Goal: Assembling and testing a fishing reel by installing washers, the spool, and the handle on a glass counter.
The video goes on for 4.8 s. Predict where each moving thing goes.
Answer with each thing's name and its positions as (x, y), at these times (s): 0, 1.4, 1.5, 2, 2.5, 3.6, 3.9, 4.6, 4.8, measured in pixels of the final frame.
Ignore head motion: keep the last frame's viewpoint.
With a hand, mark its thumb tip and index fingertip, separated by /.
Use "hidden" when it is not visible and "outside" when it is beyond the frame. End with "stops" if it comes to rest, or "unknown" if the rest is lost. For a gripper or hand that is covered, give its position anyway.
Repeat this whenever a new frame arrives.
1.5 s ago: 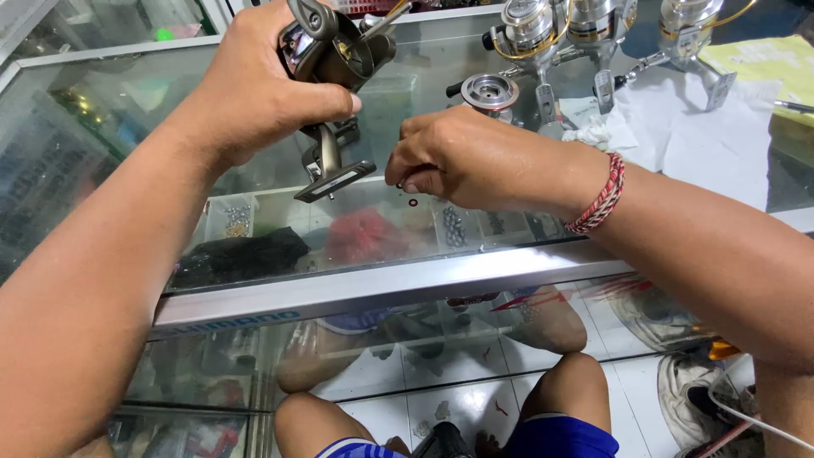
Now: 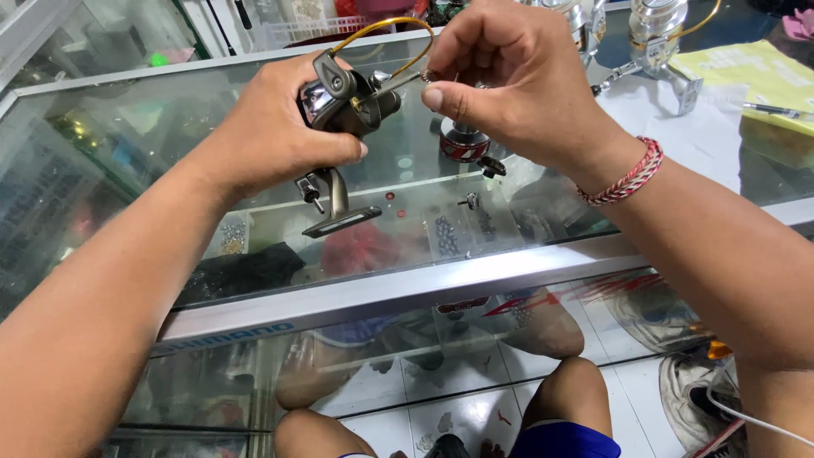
dark grey spinning reel body with gold bail: (338, 112) (353, 119) (358, 120) (353, 116) (323, 84) (308, 92) (305, 93) (320, 102) (335, 112)
small thin washer: (426, 76) (417, 99) (411, 105) hidden hidden hidden hidden hidden hidden
small red washer: (389, 196) (389, 196) (389, 196) (389, 196) hidden (391, 197) (390, 198) (424, 87) (419, 90)
left hand: (361, 148)/(355, 109) (362, 154)/(368, 104) (366, 159)/(370, 110) (367, 153)/(364, 115) (345, 120)/(332, 86) (331, 139)/(317, 102) (330, 138)/(321, 97) (343, 150)/(330, 112) (353, 165)/(345, 128)
right hand: (416, 95)/(436, 72) (410, 107)/(415, 90) (406, 116)/(413, 96) (403, 114)/(412, 85) (395, 137)/(388, 119) (414, 186)/(410, 205) (411, 185)/(409, 204) (421, 84)/(427, 81) (420, 94)/(421, 81)

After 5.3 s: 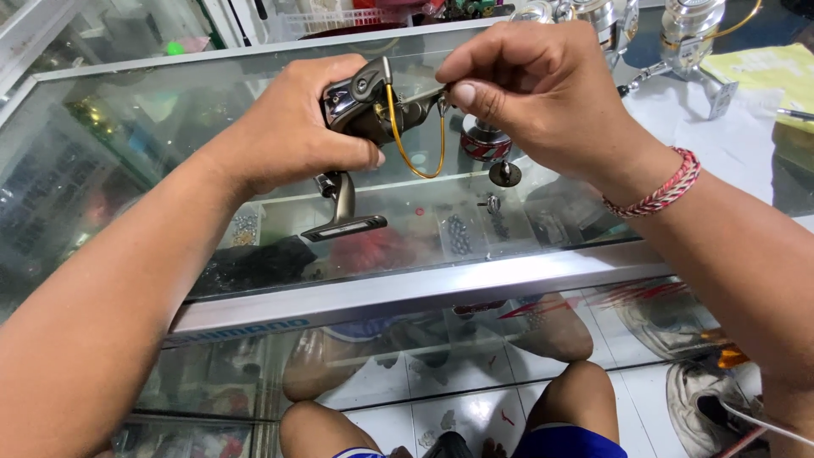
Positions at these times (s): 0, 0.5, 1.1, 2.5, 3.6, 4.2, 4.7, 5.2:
dark grey spinning reel body with gold bail: (360, 109) (363, 110) (363, 109) (385, 122) (337, 71) (364, 104) (369, 109) (370, 115)
small red washer: (418, 211) (418, 211) (418, 211) (418, 211) hidden (467, 75) (452, 82) (452, 90)
left hand: (374, 161)/(367, 123) (374, 158)/(363, 122) (376, 160)/(366, 125) (384, 160)/(384, 108) (357, 103)/(344, 60) (376, 144)/(380, 101) (382, 154)/(380, 115) (388, 161)/(385, 126)
right hand: (447, 95)/(442, 82) (461, 76)/(447, 80) (458, 81)/(445, 92) (436, 107)/(438, 98) (434, 211)/(430, 217) (463, 86)/(466, 71) (453, 88)/(453, 76) (453, 92)/(455, 84)

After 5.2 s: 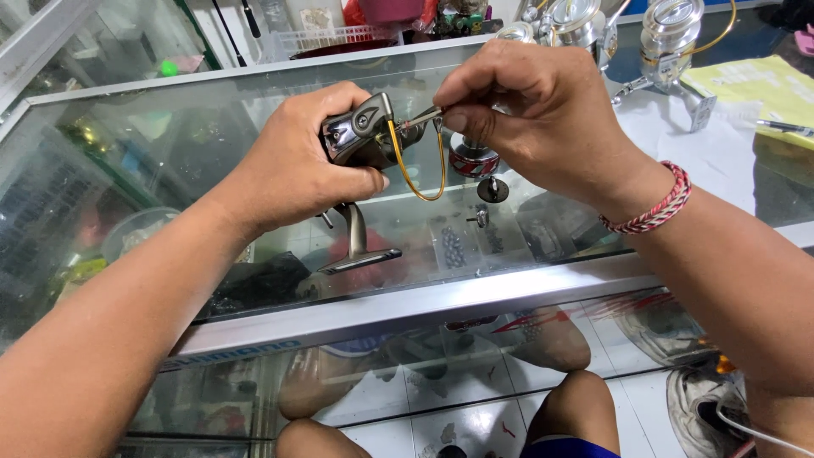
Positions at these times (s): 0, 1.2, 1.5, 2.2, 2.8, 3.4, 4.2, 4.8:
dark grey spinning reel body with gold bail: (359, 137) (369, 138) (341, 104) (373, 135) (392, 157) (393, 157) (389, 165) (366, 165)
red and silver spool: (473, 156) (473, 156) (473, 156) (489, 64) (486, 62) (456, 102) (441, 140) (423, 154)
left hand: (378, 181)/(373, 147) (388, 182)/(387, 140) (370, 150)/(364, 109) (406, 169)/(397, 132) (426, 197)/(405, 177) (426, 181)/(387, 179) (423, 211)/(406, 153) (383, 207)/(391, 155)
right hand: (439, 114)/(440, 106) (426, 153)/(417, 83) (451, 138)/(450, 90) (521, 7)/(502, 20) (527, 11)/(498, 22) (482, 49)/(435, 35) (461, 174)/(426, 99) (437, 191)/(417, 114)

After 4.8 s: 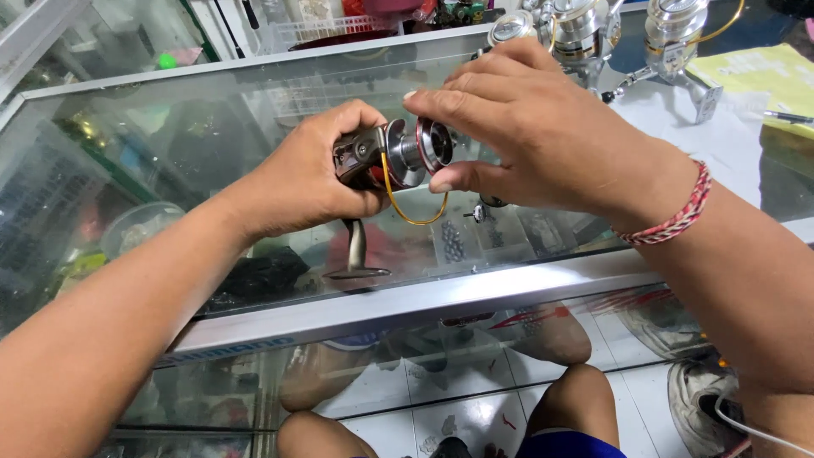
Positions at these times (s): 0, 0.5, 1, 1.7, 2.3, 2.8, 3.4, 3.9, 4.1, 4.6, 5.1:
dark grey spinning reel body with gold bail: (361, 160) (374, 174) (369, 172) (371, 169) stops
red and silver spool: (415, 151) (427, 172) (422, 171) (424, 167) (421, 172) (423, 174) (420, 169) stops
black drag knob: (493, 200) (493, 200) (490, 172) (455, 160) (448, 172) (448, 175) (437, 170) (441, 167) (448, 164) (445, 163) (438, 168)
left hand: (378, 204)/(386, 150) (379, 217)/(396, 167) (394, 223)/(419, 150) (410, 218)/(418, 159) stops
right hand: (433, 187)/(412, 108) (505, 128)/(503, 121) (496, 194)/(483, 173) (466, 186)/(472, 167) (504, 164)/(474, 173) (489, 165)/(476, 170) (465, 152)/(472, 156) (459, 153)/(486, 160) (477, 138)/(489, 155) (474, 147)/(481, 137) (460, 153)/(473, 148)

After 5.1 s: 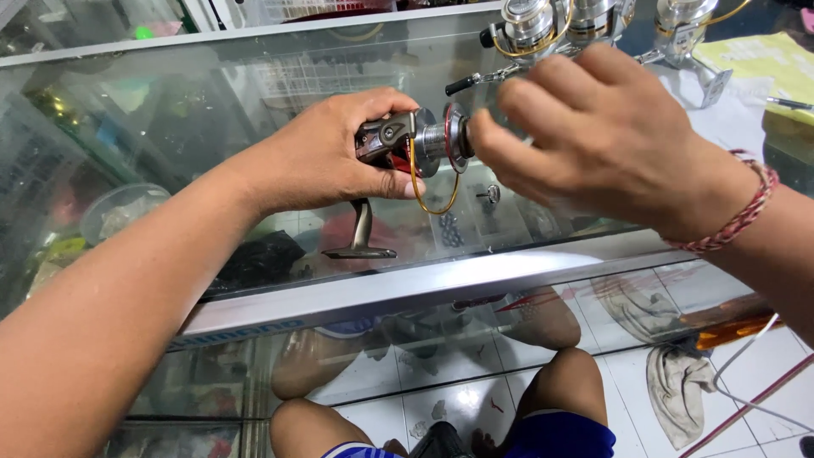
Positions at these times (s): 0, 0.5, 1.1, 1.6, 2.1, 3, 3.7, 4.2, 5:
left hand: (424, 194)/(426, 138) (425, 195)/(427, 140) (427, 192)/(428, 138) (426, 193)/(426, 139) (407, 198)/(419, 137) (384, 198)/(391, 165) (381, 198)/(418, 153) (391, 200)/(428, 147) (374, 199)/(424, 138)
right hand: (474, 129)/(490, 124) (466, 144)/(493, 130) (481, 121)/(507, 166) (489, 133)/(483, 113) (485, 154)/(480, 122) (480, 135)/(440, 144) (483, 153)/(473, 158) (454, 193)/(463, 106) (469, 140)/(494, 148)

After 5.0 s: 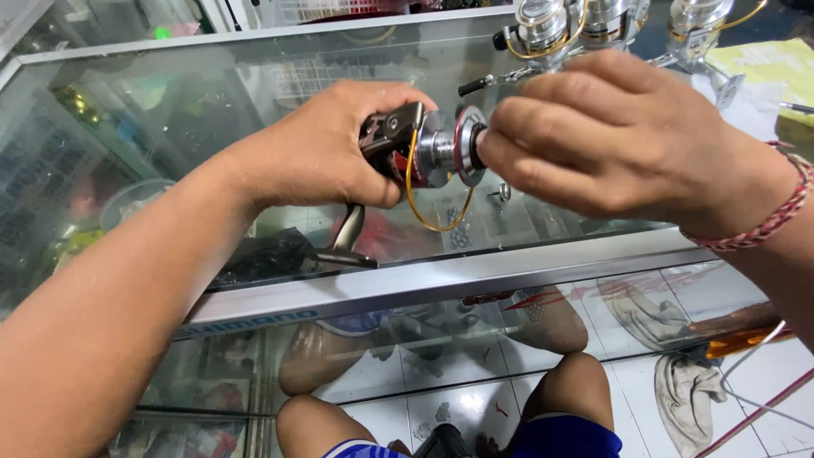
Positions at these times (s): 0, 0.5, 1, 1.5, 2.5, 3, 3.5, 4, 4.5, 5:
dark grey spinning reel body with gold bail: (389, 142) (393, 149) (392, 149) (393, 158) (447, 66) (432, 98) (437, 87) (449, 94) (463, 154) (472, 204)
red and silver spool: (445, 148) (450, 157) (443, 157) (445, 172) hidden hidden hidden hidden hidden hidden
metal crank handle: hidden hidden hidden hidden (330, 141) (328, 155) (348, 120) (350, 159) (357, 234) (382, 281)
left hand: (388, 196)/(438, 137) (393, 200)/(441, 139) (392, 198)/(437, 140) (381, 203)/(427, 144) (321, 103)/(341, 71) (322, 167)/(333, 150) (345, 122)/(342, 130) (355, 155)/(363, 182) (360, 242)/(369, 219) (388, 301)/(386, 264)
right hand: (483, 139)/(508, 146) (502, 155)/(496, 160) (501, 144)/(458, 163) (468, 192)/(454, 144) (550, 112)/(563, 150) (528, 119)/(567, 163) (545, 113)/(563, 162) (582, 128)/(583, 185) (618, 221)/(619, 278) (617, 315)/(635, 347)

